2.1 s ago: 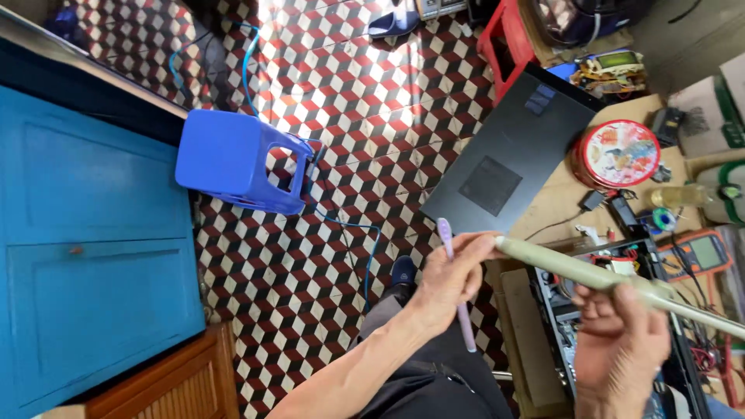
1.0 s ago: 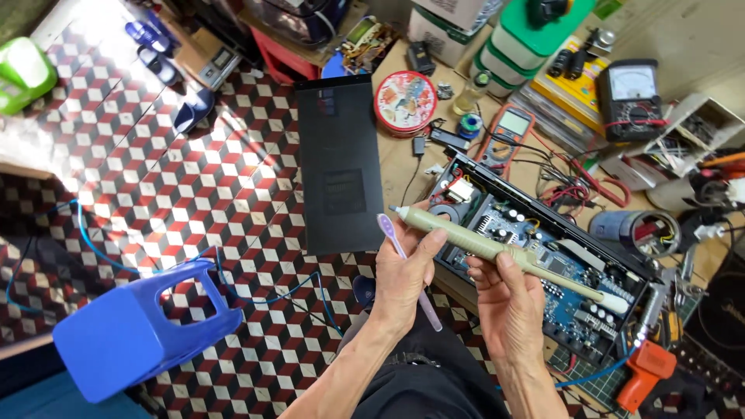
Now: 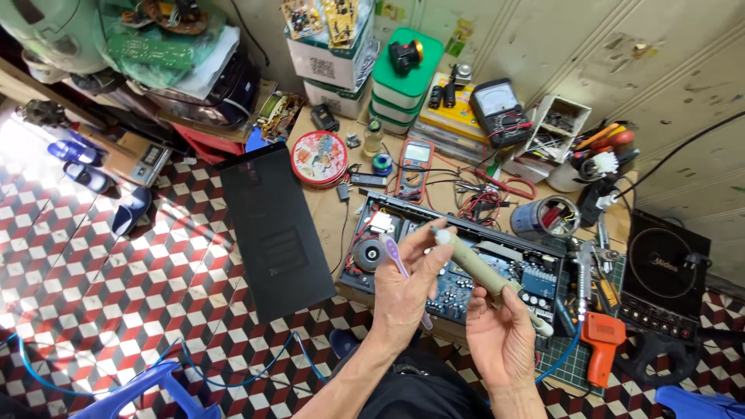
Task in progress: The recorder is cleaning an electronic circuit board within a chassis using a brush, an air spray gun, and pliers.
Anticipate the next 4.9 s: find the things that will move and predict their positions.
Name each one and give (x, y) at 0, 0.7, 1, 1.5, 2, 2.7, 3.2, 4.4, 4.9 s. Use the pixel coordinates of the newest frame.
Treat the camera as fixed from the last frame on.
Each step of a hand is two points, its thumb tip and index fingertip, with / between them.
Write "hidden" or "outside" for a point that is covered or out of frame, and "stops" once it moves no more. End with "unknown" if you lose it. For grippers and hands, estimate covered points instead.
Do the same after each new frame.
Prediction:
beige desoldering pump: (489, 277) (554, 241) (558, 190) (669, 75) (593, 71) (737, 50) (716, 50) (629, 71) (617, 82)
purple toothbrush: (406, 279) (468, 267) (455, 231) (420, 191) (438, 182) (438, 176) (430, 187) (449, 175) (431, 156)
left hand: (443, 249)/(439, 220) (534, 199)/(529, 219) (499, 139)/(516, 162) (449, 99)/(467, 123) (469, 104)/(479, 114) (472, 110)/(480, 120) (460, 125)/(469, 135) (487, 120)/(486, 126) (478, 109)/(468, 110)
right hand: (509, 289)/(501, 280) (607, 224)/(587, 213) (606, 150)/(591, 145) (679, 23)/(685, 25) (624, 27)/(629, 26) outside outside (658, 28)/(660, 29) (642, 46)/(652, 48)

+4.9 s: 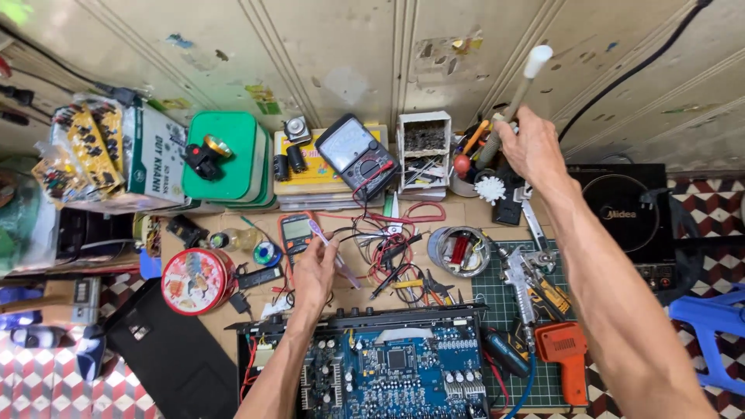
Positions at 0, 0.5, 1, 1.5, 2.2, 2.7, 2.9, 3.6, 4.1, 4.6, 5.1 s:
beige desoldering pump: (505, 119) (476, 150) (476, 150) (476, 150) hidden hidden hidden hidden hidden hidden hidden
purple toothbrush: (333, 253) (326, 239) (322, 254) (322, 254) hidden hidden hidden hidden hidden hidden hidden
metal air spray gun: (518, 282) (518, 282) (522, 288) outside outside outside outside outside outside outside outside
blue air hose: (527, 390) (527, 390) (527, 390) outside outside outside outside outside outside outside outside
left hand: (336, 242)/(332, 234) (338, 256)/(328, 236) (352, 321)/(347, 286) outside outside outside outside outside outside outside outside
right hand: (493, 127)/(509, 120) (623, 266)/(627, 250) (522, 331)/(537, 324) outside outside outside outside outside outside outside outside

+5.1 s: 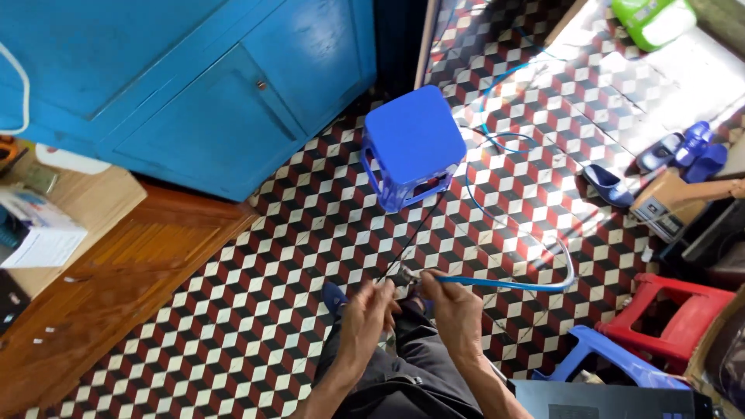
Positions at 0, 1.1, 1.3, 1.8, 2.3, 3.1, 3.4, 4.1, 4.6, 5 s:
metal air spray gun: (405, 279) (285, 199) (334, 160) (329, 202) (293, 180) (289, 175) (315, 197) (339, 198) (328, 190) (294, 191)
blue air hose: (524, 285) (412, 288) (431, 304) (393, 202) (405, 151) (414, 200) (437, 315) (431, 309) (441, 322) (488, 357)
left hand: (389, 284)/(399, 292) (337, 220)/(334, 220) (344, 228)/(338, 209) (330, 248)/(343, 234) (315, 219)/(321, 210) (313, 220)/(319, 206) (350, 219)/(354, 217) (346, 211)/(356, 202) (344, 235)/(352, 209) (293, 225)/(335, 215)
right hand: (423, 282)/(422, 274) (348, 245)/(355, 212) (355, 234)/(358, 207) (348, 258)/(316, 301) (316, 243)/(334, 212) (309, 242)/(320, 238) (346, 253)/(362, 227) (366, 256)/(383, 223) (345, 249)/(357, 242) (295, 266)/(300, 282)

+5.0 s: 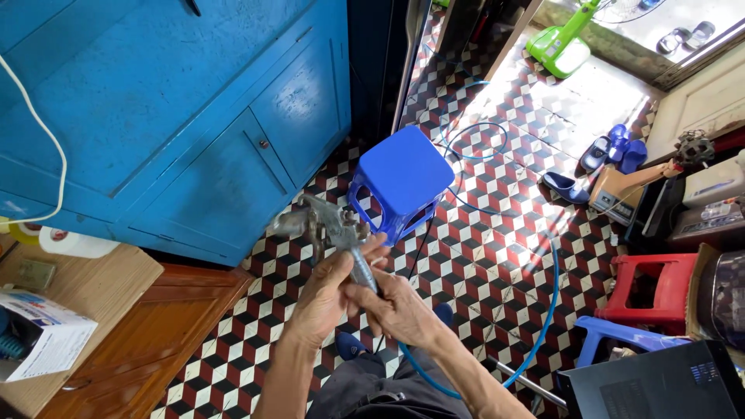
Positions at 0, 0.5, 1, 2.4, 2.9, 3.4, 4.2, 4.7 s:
metal air spray gun: (333, 229) (343, 232) (384, 216) (384, 201) (381, 200) (379, 198) (361, 257) (373, 276)
blue air hose: (545, 326) (462, 165) (543, 342) (482, 134) (445, 138) (416, 141) (449, 201) (457, 196)
small blue cabinet door: (212, 190) (212, 190) (212, 190) (212, 190) (204, 182) (195, 236) (146, 361) (164, 367)
left hand: (347, 255)/(373, 242) (341, 257)/(361, 251) (387, 234)/(398, 248) (312, 212)/(311, 220) (262, 159)/(244, 147) (300, 243)/(285, 251) (245, 357)/(273, 363) (293, 320)/(285, 311)
right hand: (348, 298)/(351, 316) (367, 289)/(363, 283) (392, 271)/(411, 255) (401, 221)/(402, 179) unknown

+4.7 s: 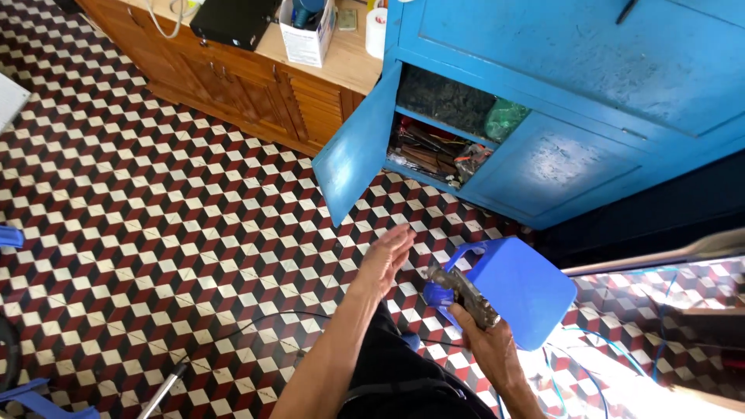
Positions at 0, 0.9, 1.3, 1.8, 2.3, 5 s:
metal air spray gun: (466, 297) (470, 316) (465, 296) (464, 265) (501, 243) hidden
blue air hose: (588, 372) (545, 360) (519, 360) (554, 368) hidden hidden
small blue cabinet door: (357, 149) (368, 121) (346, 138) (360, 139) (373, 150) hidden
left hand: (407, 234)/(407, 225) (368, 189)/(366, 190) (333, 189)/(330, 185) (343, 195)/(342, 196) (355, 185)/(334, 171) outside
right hand: (455, 309)/(454, 314) (456, 326)/(457, 328) (450, 305)/(452, 322) (448, 273)/(447, 288) (486, 249)/(486, 253) unknown

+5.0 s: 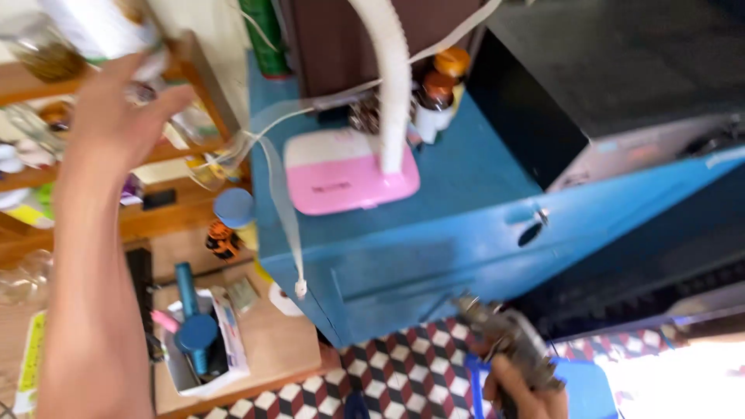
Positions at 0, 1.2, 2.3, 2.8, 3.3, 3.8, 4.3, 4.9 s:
metal air spray gun: hidden outside outside (577, 388) (661, 403) (564, 375) (522, 378) (469, 375)
wide blue drop-down cabinet door: (501, 262) (507, 248) (500, 346) stops
dark blue plastic bag: hidden (432, 205) (432, 205) (432, 205) (438, 207) (434, 188) (431, 195) (441, 202)
left hand: (182, 89)/(151, 56) (525, 262)/(520, 278) (424, 369)/(428, 357) (439, 296)/(428, 289) (448, 226)/(402, 229) (460, 195)/(441, 186) (450, 211)/(429, 197) (376, 328)/(372, 316)

